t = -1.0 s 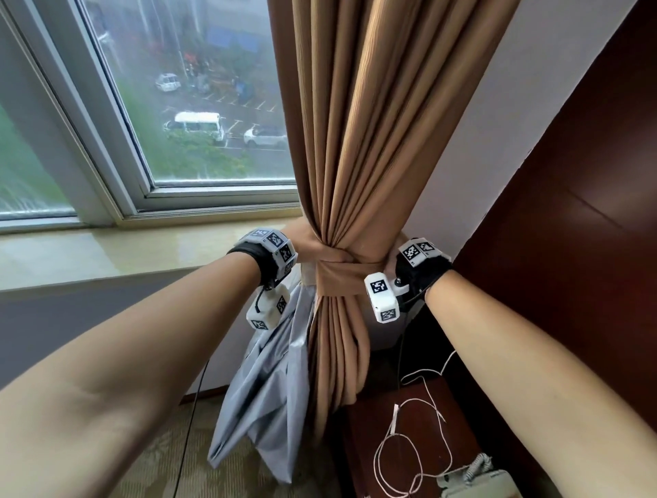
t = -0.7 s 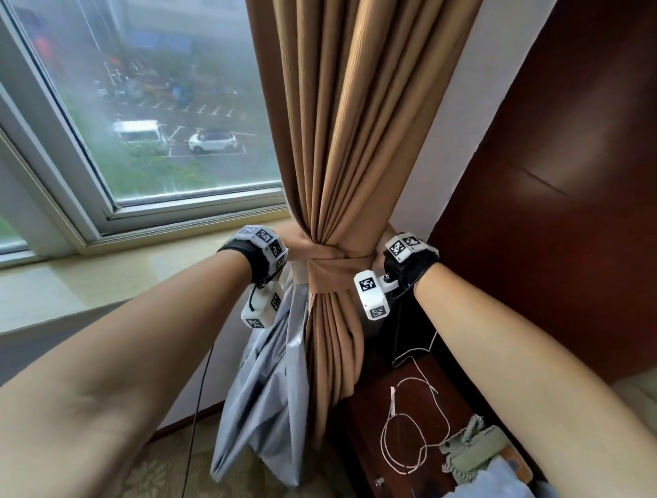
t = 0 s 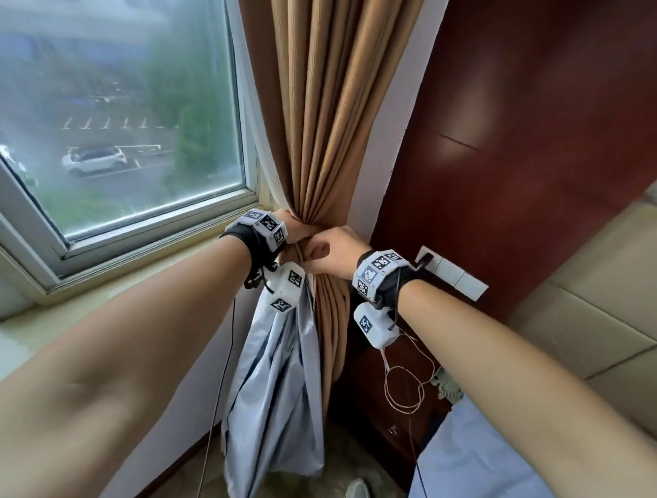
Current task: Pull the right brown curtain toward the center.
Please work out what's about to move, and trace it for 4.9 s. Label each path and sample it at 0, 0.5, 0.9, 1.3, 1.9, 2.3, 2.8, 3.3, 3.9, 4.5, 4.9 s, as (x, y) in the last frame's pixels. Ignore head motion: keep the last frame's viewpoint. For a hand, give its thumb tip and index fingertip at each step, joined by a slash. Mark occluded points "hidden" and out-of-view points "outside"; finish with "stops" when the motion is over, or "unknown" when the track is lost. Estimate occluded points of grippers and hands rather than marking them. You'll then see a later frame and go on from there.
brown curtain with gray lining: (318, 180) (312, 182) (314, 183) (316, 183) (315, 181) (314, 184) (295, 183) (295, 183) (299, 181) (302, 176) (305, 179)
brown fabric curtain tieback: (300, 253) (293, 248) (295, 248) (289, 248) (288, 253) (285, 257) (270, 245) (277, 252) (283, 254) (293, 240) (294, 242)
left hand: (320, 229)/(312, 224) (312, 239)/(298, 244) (310, 231)/(297, 242) (308, 235)/(301, 243) (290, 235)/(288, 242) (291, 241)/(291, 245) (257, 228)/(261, 232) (268, 229)/(277, 234) (280, 246)/(268, 249) (283, 232)/(283, 238) (288, 241)/(284, 241)
right hand: (298, 268)/(303, 259) (282, 262)/(297, 257) (290, 254)/(296, 255) (292, 258)/(291, 249) (300, 242)/(295, 217) (299, 238)/(297, 233) (285, 240)/(278, 240) (273, 237)/(280, 245) (281, 246)/(285, 244) (295, 239)/(288, 237) (301, 231)/(293, 233)

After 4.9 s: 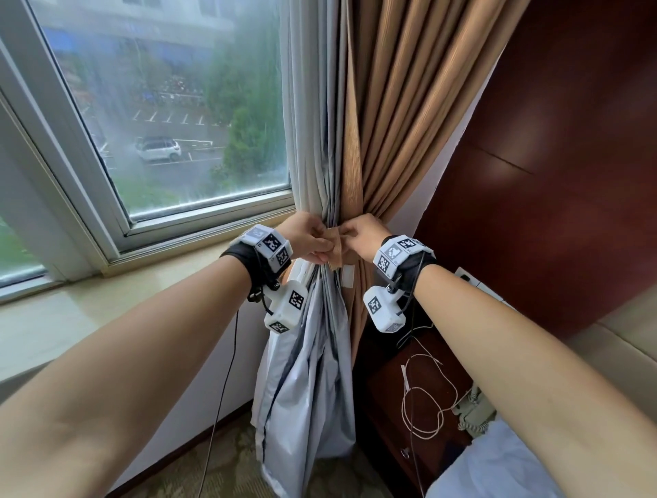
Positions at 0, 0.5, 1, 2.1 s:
brown fabric curtain tieback: (334, 246) (333, 249) (331, 254) (320, 254)
left hand: (329, 245)/(325, 244) (330, 238)/(327, 245) (331, 238)/(318, 242) (326, 250)/(307, 249)
right hand: (341, 237)/(333, 238) (332, 234)/(332, 239) (330, 244)/(327, 241) (325, 244)/(327, 252)

